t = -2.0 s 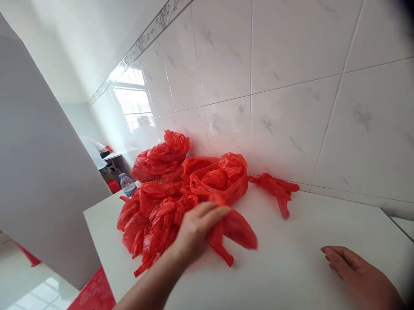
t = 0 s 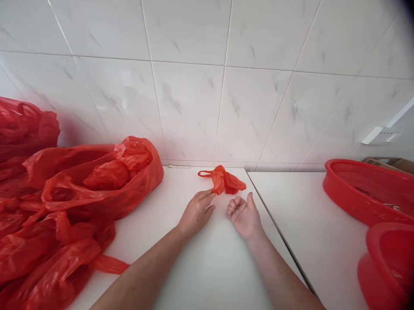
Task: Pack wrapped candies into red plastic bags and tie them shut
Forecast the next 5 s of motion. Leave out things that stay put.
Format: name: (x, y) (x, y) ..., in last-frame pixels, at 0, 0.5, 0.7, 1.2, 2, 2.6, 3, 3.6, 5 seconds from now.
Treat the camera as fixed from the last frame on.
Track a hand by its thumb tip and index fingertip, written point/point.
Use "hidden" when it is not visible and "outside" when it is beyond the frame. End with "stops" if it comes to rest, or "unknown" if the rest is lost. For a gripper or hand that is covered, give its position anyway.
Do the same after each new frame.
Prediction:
red plastic bag: (224, 180) (224, 180) (226, 183) (217, 198) (214, 189) (229, 194) (228, 204) (222, 209) (218, 222)
left hand: (211, 206)/(219, 194) (212, 205)/(220, 194) (216, 210)/(228, 203) (205, 199)/(206, 181) (186, 185)/(188, 193) (205, 193)/(212, 192) (205, 196)/(196, 182) (186, 191)/(190, 188) (217, 222)/(222, 215)
right hand: (250, 191)/(240, 205) (247, 190)/(240, 205) (233, 193)/(232, 190) (229, 197)/(223, 202) (251, 195)/(250, 206) (236, 197)/(235, 195) (245, 194)/(246, 198) (256, 190)/(253, 191) (233, 215)/(225, 205)

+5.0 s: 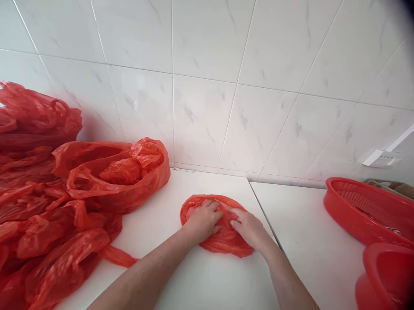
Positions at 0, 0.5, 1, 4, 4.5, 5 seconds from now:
left hand: (219, 225)/(224, 219) (219, 231)/(216, 220) (209, 207)/(201, 207) (198, 200)/(197, 199) stops
right hand: (235, 221)/(227, 210) (239, 213)/(236, 209) (251, 230)/(242, 230) unknown

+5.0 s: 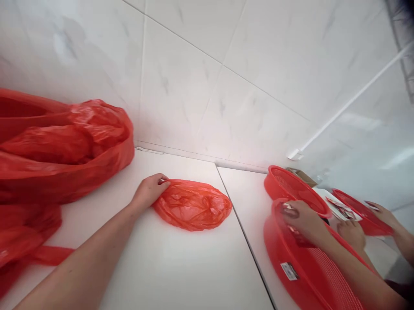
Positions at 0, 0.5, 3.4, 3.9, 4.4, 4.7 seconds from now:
red plastic bag: (192, 205) (189, 217) (191, 210) stops

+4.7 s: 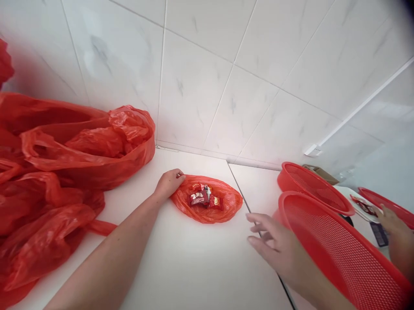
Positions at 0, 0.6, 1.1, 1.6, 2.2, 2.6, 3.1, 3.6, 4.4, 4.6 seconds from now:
red plastic bag: (206, 200) (208, 200) (210, 179) (215, 187) (235, 204) (240, 208) (238, 205) (231, 206) (228, 206) (223, 203)
left hand: (185, 177)/(184, 179) (182, 192)/(181, 178) (167, 153)/(166, 152) (166, 166)/(172, 148) (229, 169)/(235, 161) (240, 202)/(245, 187) (235, 196)/(236, 185) (214, 180)/(217, 184) (215, 187)/(216, 190) (206, 196)/(209, 203)
right hand: (254, 231)/(250, 215) (232, 194)/(233, 191) (256, 164)/(257, 163) (270, 159)/(269, 165) (255, 163)/(239, 159) (239, 167)/(243, 191) (241, 168)/(225, 182) (239, 178)/(219, 181) (231, 177)/(221, 172) (232, 173)/(224, 170)

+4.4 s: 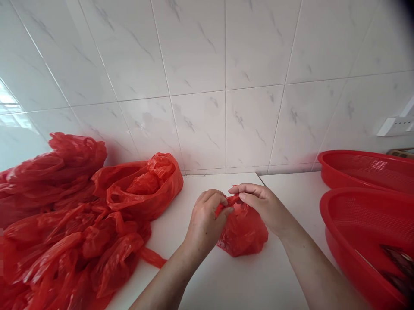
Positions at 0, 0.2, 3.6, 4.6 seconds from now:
red plastic bag: (243, 227) (242, 224) (127, 239) hidden
left hand: (227, 208)/(227, 210) (221, 218)/(223, 226) (126, 212)/(136, 200) (90, 210)/(73, 190)
right hand: (239, 195)/(229, 191) (247, 190)/(240, 187) (247, 206)/(243, 205) (243, 207)/(241, 207)

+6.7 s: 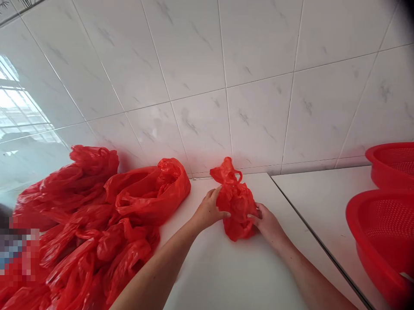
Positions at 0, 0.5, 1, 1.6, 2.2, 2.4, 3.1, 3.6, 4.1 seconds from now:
red plastic bag: (238, 214) (257, 203) (244, 230) (228, 214) (239, 209) (242, 211) (240, 236) (232, 229) (235, 238)
crumpled red plastic bag: (226, 197) (205, 182) (203, 190) stops
twisted red plastic bag: (224, 171) (239, 175) stops
left hand: (229, 215)/(224, 190) (203, 192)/(194, 181) (237, 223)/(236, 210) (221, 217)/(227, 222) (204, 208)/(203, 214) (210, 216)/(200, 205) (226, 219)/(225, 226) (199, 202)/(197, 200) (222, 249)/(230, 231)
right hand: (248, 212)/(249, 204) (269, 200)/(265, 201) (252, 212)/(250, 219) (228, 228)/(234, 228) (273, 204)/(272, 202) (265, 198)/(265, 204) (256, 203)/(258, 209) (262, 237)/(265, 233) (270, 251)/(257, 234)

